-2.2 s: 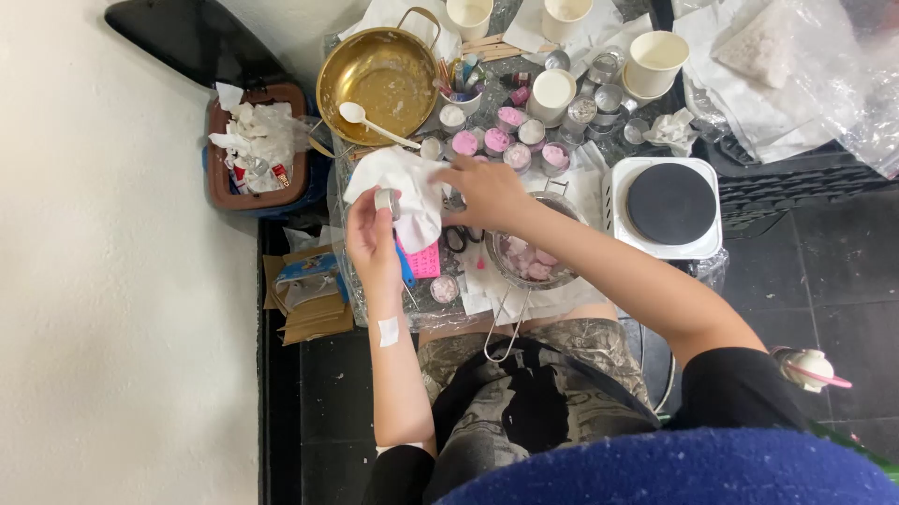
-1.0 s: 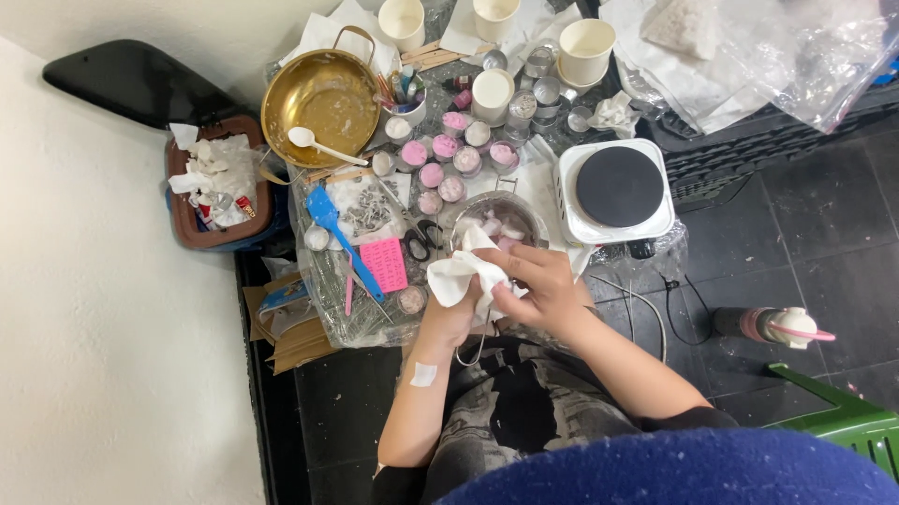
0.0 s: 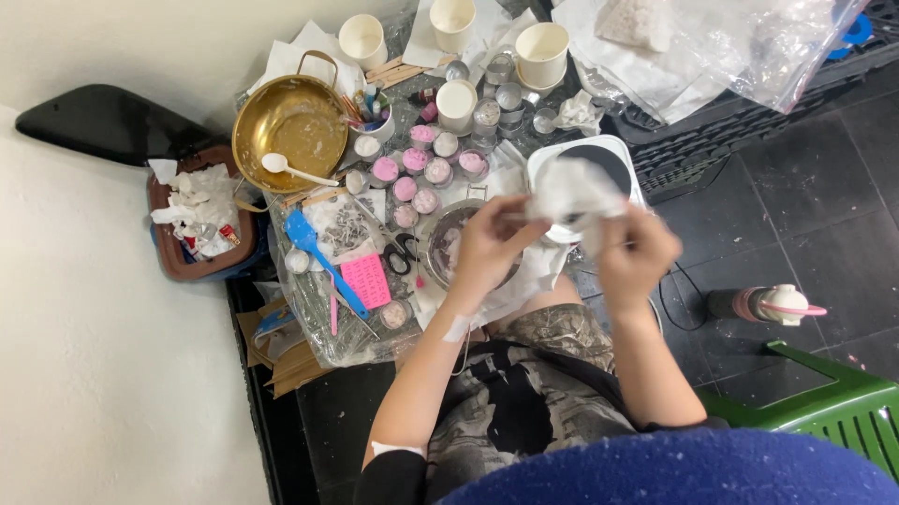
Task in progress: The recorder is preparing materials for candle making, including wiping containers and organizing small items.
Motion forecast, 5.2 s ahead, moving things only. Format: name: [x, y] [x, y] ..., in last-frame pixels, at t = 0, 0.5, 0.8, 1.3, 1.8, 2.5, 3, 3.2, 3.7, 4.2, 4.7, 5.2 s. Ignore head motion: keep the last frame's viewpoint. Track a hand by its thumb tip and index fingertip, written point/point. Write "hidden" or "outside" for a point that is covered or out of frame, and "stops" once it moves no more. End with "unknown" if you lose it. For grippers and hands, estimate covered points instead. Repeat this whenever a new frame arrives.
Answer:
white paper tissue: [576, 194] [729, 194] [675, 184] [583, 181] [539, 200] [450, 263] [489, 192] [446, 210] [485, 202] [498, 233] [405, 138] [361, 193]
tealight tin with pale pink wax: [395, 314] [395, 314] [394, 309] [394, 300] [416, 270] [442, 264] [462, 259] [468, 261] [456, 263] [465, 263] [340, 268] [323, 270]
left hand: [547, 229]/[534, 201] [612, 208]/[581, 150] [445, 273]/[411, 237] [408, 310]/[395, 282] [429, 289]/[409, 248] [468, 281]/[462, 264] [481, 281]/[445, 240] [487, 282]/[450, 244] [482, 278]/[441, 245] [485, 276]/[448, 249] [362, 275]/[328, 261] [333, 274]/[310, 261]
right hand: [608, 206]/[608, 196] [752, 203]/[750, 198] [695, 190]/[693, 187] [601, 195]/[604, 180] [558, 212]/[555, 198] [485, 283]/[466, 253] [514, 227]/[506, 232] [484, 251]/[473, 244] [517, 256]/[499, 252] [493, 263]/[495, 232] [441, 160]/[433, 160] [401, 203]/[401, 192]

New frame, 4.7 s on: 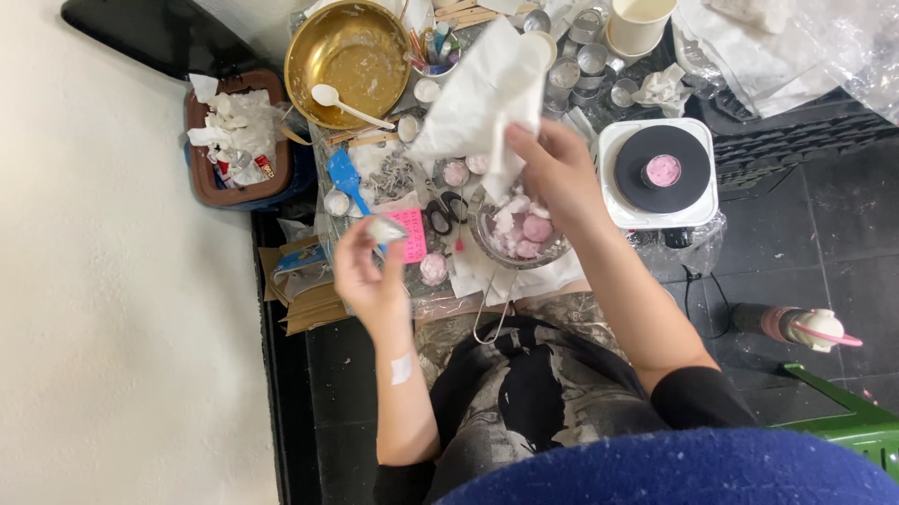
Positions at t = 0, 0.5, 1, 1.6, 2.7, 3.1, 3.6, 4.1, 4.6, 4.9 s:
white paper tissue: [482, 101] [418, 154] [425, 160] stops
tealight tin with pale pink wax: [386, 230] [365, 229] [417, 240] [477, 229] [507, 242] [507, 242] [505, 242] [508, 241] [499, 233] [503, 234]
thin metal tool with pink handle: [459, 243] hidden hidden [591, 229] [575, 270] [576, 273] [570, 271] [571, 270] [582, 269] [580, 269]
left hand: [409, 242]/[377, 221] [376, 235]/[354, 218] [440, 251]/[400, 217] [499, 234]/[481, 209] [522, 250]/[514, 234] [522, 250]/[514, 231] [518, 248]/[509, 232] [521, 249]/[513, 232] [511, 241]/[503, 221] [516, 246]/[509, 228]
right hand: [515, 131]/[504, 130] [457, 170]/[458, 159] [442, 234]/[445, 230] [576, 234]/[581, 227] [576, 266]/[590, 277] [576, 270]/[590, 277] [575, 266]/[585, 275] [576, 265]/[588, 275] [588, 263]/[600, 272] [585, 263]/[598, 270]

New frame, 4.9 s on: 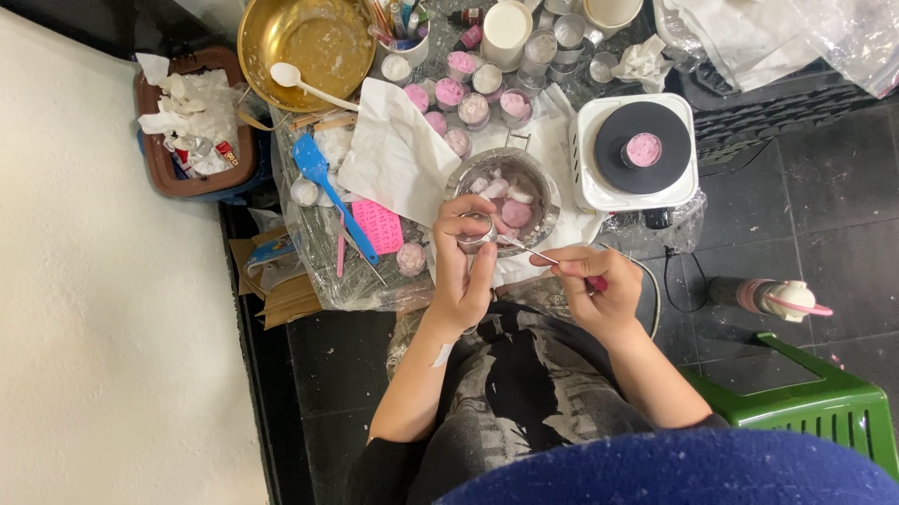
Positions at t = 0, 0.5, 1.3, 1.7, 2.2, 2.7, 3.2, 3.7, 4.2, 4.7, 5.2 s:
tealight tin with pale pink wax: [475, 231] [483, 235] [476, 234] [473, 234] [487, 231] hidden hidden hidden hidden [493, 230] [503, 223]
thin metal tool with pink handle: [556, 262] [553, 271] [565, 257] [562, 254] [556, 239] [571, 240] [564, 250] [570, 237] [567, 246] [537, 224] [525, 209]
left hand: [489, 243]/[481, 224] [498, 250]/[490, 232] [497, 238]/[483, 227] [446, 218]/[465, 225] [508, 224]/[496, 214] [522, 225]/[521, 213] [506, 226]/[511, 212] [507, 218]/[494, 219] [512, 227]/[510, 218] [498, 235]/[492, 212] [493, 231]/[493, 211]
right hand: [561, 257]/[574, 264] [557, 265]/[568, 271] [568, 255]/[581, 257] [565, 254]/[578, 255] [562, 238]/[560, 229] [569, 235]/[557, 228] [557, 243]/[545, 234] [574, 235]/[562, 228] [560, 241]/[549, 232] [526, 251]/[528, 227] [502, 244]/[514, 211]

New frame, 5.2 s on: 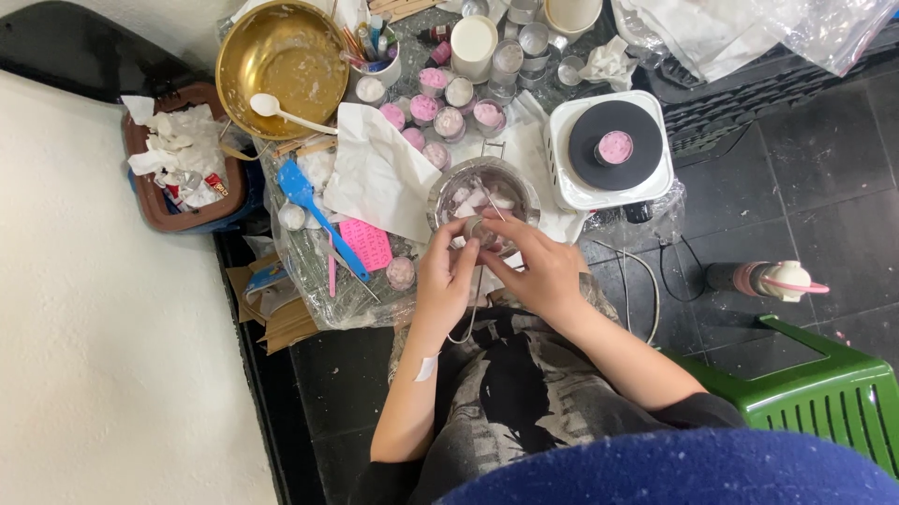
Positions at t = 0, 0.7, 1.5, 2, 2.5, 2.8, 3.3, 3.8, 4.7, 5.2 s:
tealight tin with pale pink wax: [482, 233] [658, 168] [639, 148] stops
tealight tin with pale pink wax: [400, 272] [400, 272] [400, 272] [400, 272] [400, 272] [396, 271] [397, 253] [449, 255] [454, 228] [472, 217]
thin metal tool with pink handle: [501, 217] [697, 165] [709, 137] [467, 285] [523, 243] [545, 226] [547, 234] [528, 261] [531, 235] [562, 236]
left hand: [474, 241]/[473, 221] [459, 242]/[463, 245] [419, 248]/[424, 249] [423, 258]/[432, 246] [489, 243]/[474, 222] [409, 259]/[391, 235] [408, 263]/[385, 235] [453, 276]/[440, 232] [455, 236]/[451, 208] [482, 228]/[471, 200]
right hand: [483, 253]/[491, 220] [645, 187]/[676, 152] [678, 147]/[691, 124] [454, 280]/[440, 273] [513, 239]/[497, 223] [540, 227]/[526, 203] [540, 234]/[525, 215] [528, 262]/[519, 252] [537, 241]/[527, 227] [558, 233]/[546, 224]

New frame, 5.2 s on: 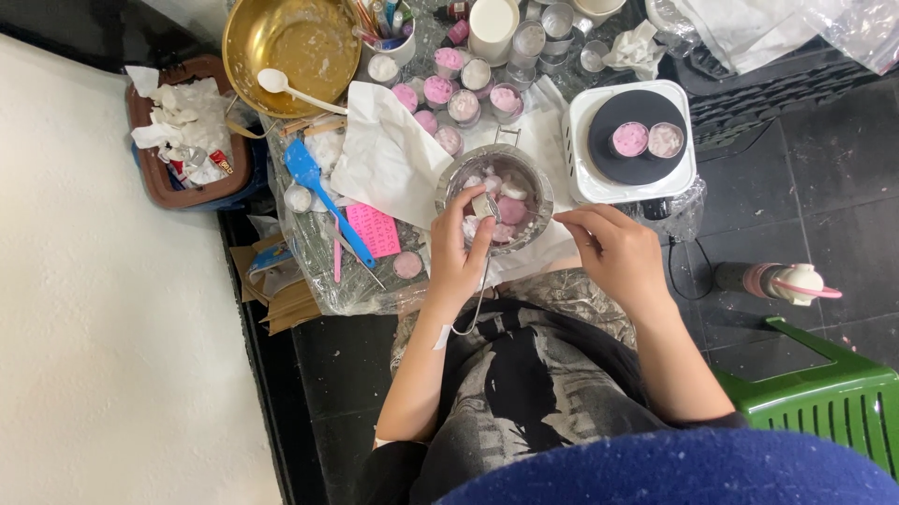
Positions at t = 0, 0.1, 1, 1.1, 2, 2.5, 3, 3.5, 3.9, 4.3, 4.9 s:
tealight tin with pale pink wax: [483, 206] [484, 207] [475, 217] [476, 224] [480, 232] [493, 245] [490, 246] [488, 250] stops
thin metal tool with pink handle: [576, 229] [579, 230] [604, 233] [587, 256] [545, 255] [553, 252] [553, 262] [552, 266] [549, 269] [552, 270] [565, 255]
left hand: [494, 217]/[484, 189] [494, 216]/[483, 188] [478, 229]/[469, 199] [474, 238]/[470, 204] [463, 240]/[483, 200] [497, 269]/[483, 213] [508, 268]/[489, 214] [512, 264]/[482, 218] [511, 260]/[477, 233] stops
right hand: [571, 226]/[560, 216] [575, 227]/[562, 216] [592, 230]/[584, 219] [579, 244]/[572, 234] [548, 257]/[543, 251] [558, 254]/[552, 246] [556, 261]/[549, 255] [557, 266]/[552, 259] [555, 270]/[550, 264] [555, 268]/[552, 261] [567, 256]/[563, 247]

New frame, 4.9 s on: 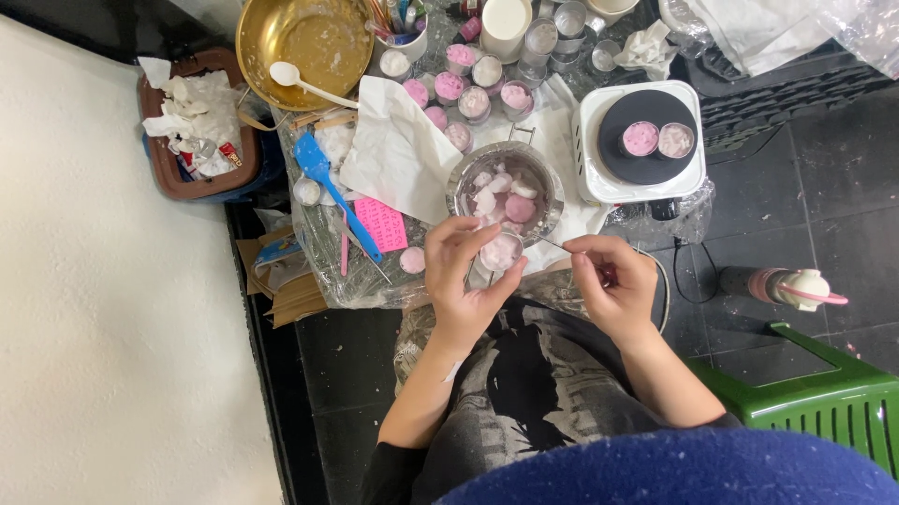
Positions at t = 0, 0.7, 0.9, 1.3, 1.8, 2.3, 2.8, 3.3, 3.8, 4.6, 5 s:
tealight tin with pale pink wax: [499, 251] [501, 246] [503, 246] [501, 244] [506, 242] [508, 241] [502, 235] [504, 235] [505, 230] [503, 237] [503, 238]
thin metal tool with pink handle: [576, 254] [556, 271] [556, 270] [560, 263] [561, 264] [557, 263] [559, 259] [558, 262] [564, 257] [556, 264] [554, 260]
left hand: [523, 257]/[493, 225] [516, 254]/[488, 231] [515, 253]/[489, 233] [503, 250]/[495, 229] [520, 253]/[502, 219] [521, 254]/[505, 219] [518, 245]/[490, 215] [518, 248]/[497, 215] [519, 245]/[497, 204] [514, 245]/[492, 228] [513, 240]/[490, 238]
right hand: [578, 254]/[574, 246] [564, 268]/[559, 262] [562, 269]/[559, 262] [567, 265]/[564, 256] [559, 265]/[557, 258] [551, 262]/[548, 255] [559, 257]/[558, 252] [557, 262]/[555, 256] [567, 258]/[568, 253] [556, 262]/[556, 259] [552, 260]/[551, 253]

